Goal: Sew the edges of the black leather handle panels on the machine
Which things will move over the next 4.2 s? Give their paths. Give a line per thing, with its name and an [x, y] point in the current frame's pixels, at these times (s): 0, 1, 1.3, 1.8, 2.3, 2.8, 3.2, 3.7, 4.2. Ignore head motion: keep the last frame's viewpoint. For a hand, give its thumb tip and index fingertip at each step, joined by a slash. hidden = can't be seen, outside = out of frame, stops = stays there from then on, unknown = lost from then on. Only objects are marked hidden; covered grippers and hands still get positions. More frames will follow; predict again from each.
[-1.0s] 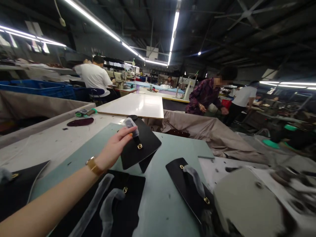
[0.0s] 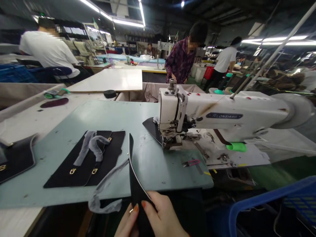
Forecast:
black leather panel with wrapped handle: [138, 188] [150, 144] [152, 143] [153, 142] [151, 141] [151, 141] [151, 139] [149, 139] [147, 138]
right hand: [143, 198]/[137, 202] [160, 154]/[158, 165] [163, 147]/[160, 157] [163, 146]/[160, 153] [161, 148]/[158, 154] [161, 146]/[157, 154] [161, 143]/[154, 152] [158, 143]/[151, 151] [159, 144]/[158, 155]

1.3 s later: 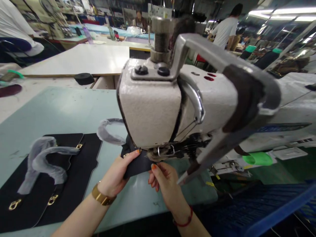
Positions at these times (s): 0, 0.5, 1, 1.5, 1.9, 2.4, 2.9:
black leather panel with wrapped handle: [136, 157] [137, 156] [135, 154] [135, 155] [134, 151] [132, 151] [129, 150]
left hand: [142, 150]/[144, 152] [146, 149]/[148, 147] [143, 155]/[144, 157] [144, 154]/[142, 159] [143, 152]/[142, 155] [143, 148]/[142, 153] [142, 157]/[141, 163]
right hand: [152, 164]/[149, 176] [153, 161]/[149, 170] [149, 164]/[146, 173] [150, 162]/[144, 173] [149, 158]/[141, 170] [146, 155]/[136, 168] [148, 157]/[145, 176]

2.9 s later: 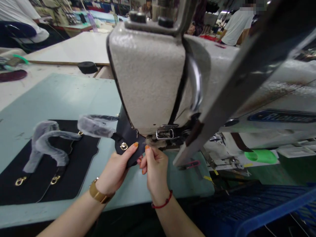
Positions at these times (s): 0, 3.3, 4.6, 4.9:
black leather panel with wrapped handle: [128, 138] [113, 160] [111, 157] [112, 157]
right hand: [147, 146]/[143, 165] [156, 159]/[159, 170] [152, 153]/[158, 166] [152, 155]/[153, 169]

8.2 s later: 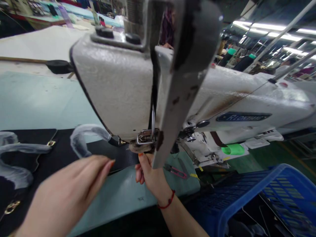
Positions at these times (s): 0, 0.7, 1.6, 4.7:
black leather panel with wrapped handle: [94, 158] [91, 166] [92, 169] [136, 203]
right hand: [140, 150]/[136, 168] [140, 153]/[138, 171] [143, 164]/[137, 177] [136, 155]/[140, 168]

